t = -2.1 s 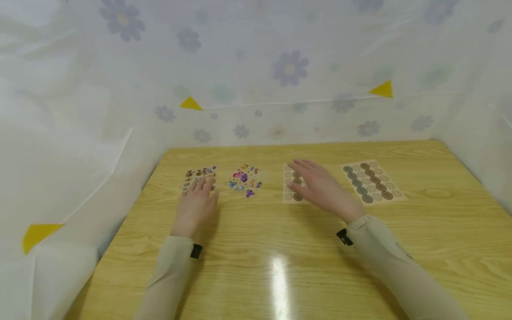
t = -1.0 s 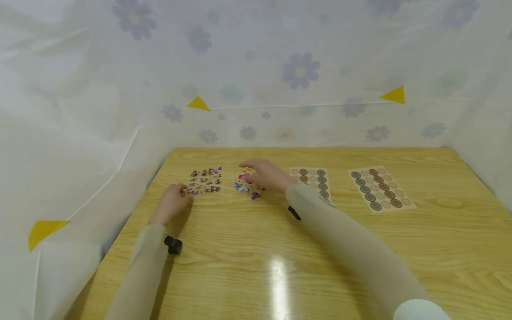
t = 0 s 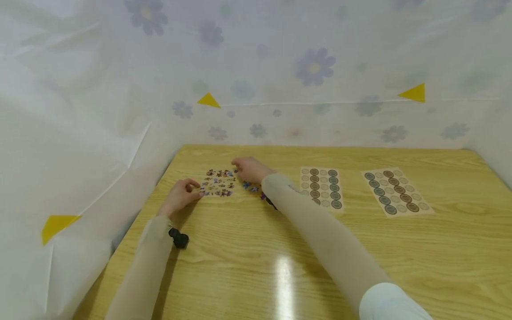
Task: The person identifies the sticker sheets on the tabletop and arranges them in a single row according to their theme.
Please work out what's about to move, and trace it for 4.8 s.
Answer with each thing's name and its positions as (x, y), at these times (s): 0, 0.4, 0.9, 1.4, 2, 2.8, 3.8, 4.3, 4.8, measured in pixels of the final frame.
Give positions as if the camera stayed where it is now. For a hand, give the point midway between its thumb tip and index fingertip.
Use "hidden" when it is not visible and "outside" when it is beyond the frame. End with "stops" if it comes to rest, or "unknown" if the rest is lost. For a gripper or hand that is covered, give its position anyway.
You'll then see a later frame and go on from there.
clear sticker sheet with brown cartoon characters: (218, 182) (218, 184) (218, 182) (216, 180) (221, 186) (232, 198) (238, 213) (240, 221) (242, 231)
left hand: (203, 190) (202, 191) (202, 189) (203, 194) (206, 196) (215, 211) (220, 225) (222, 234) (223, 242)
right hand: (236, 168) (235, 172) (236, 175) (233, 168) (238, 173) (249, 184) (260, 198) (264, 206) (266, 214)

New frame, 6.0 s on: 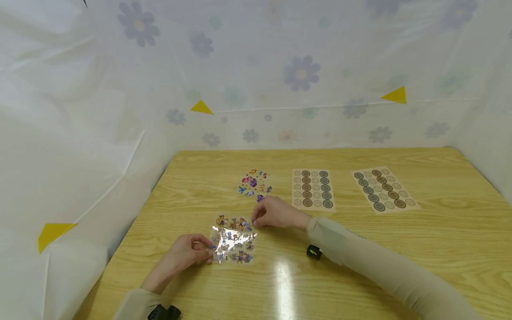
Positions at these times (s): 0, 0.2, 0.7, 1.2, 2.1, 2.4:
left hand: (215, 251) (215, 251) (215, 251) (215, 251) (214, 244) (220, 229)
right hand: (255, 224) (256, 225) (256, 225) (255, 224) (256, 222) (262, 211)

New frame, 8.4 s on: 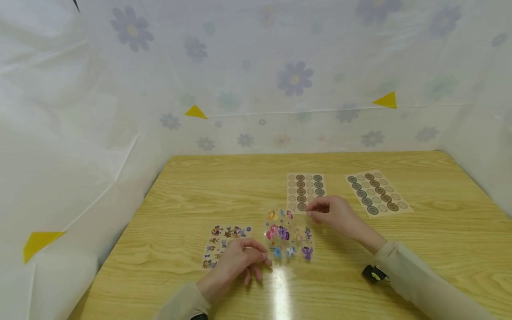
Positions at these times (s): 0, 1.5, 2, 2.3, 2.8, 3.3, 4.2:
clear sticker sheet with colorful ponies: (288, 235) (284, 252) stops
left hand: (269, 256) (266, 280) (267, 287) (266, 289) (265, 294) (262, 266) (279, 213)
right hand: (311, 214) (304, 231) (305, 229) (308, 240) (311, 244) (314, 232) (328, 189)

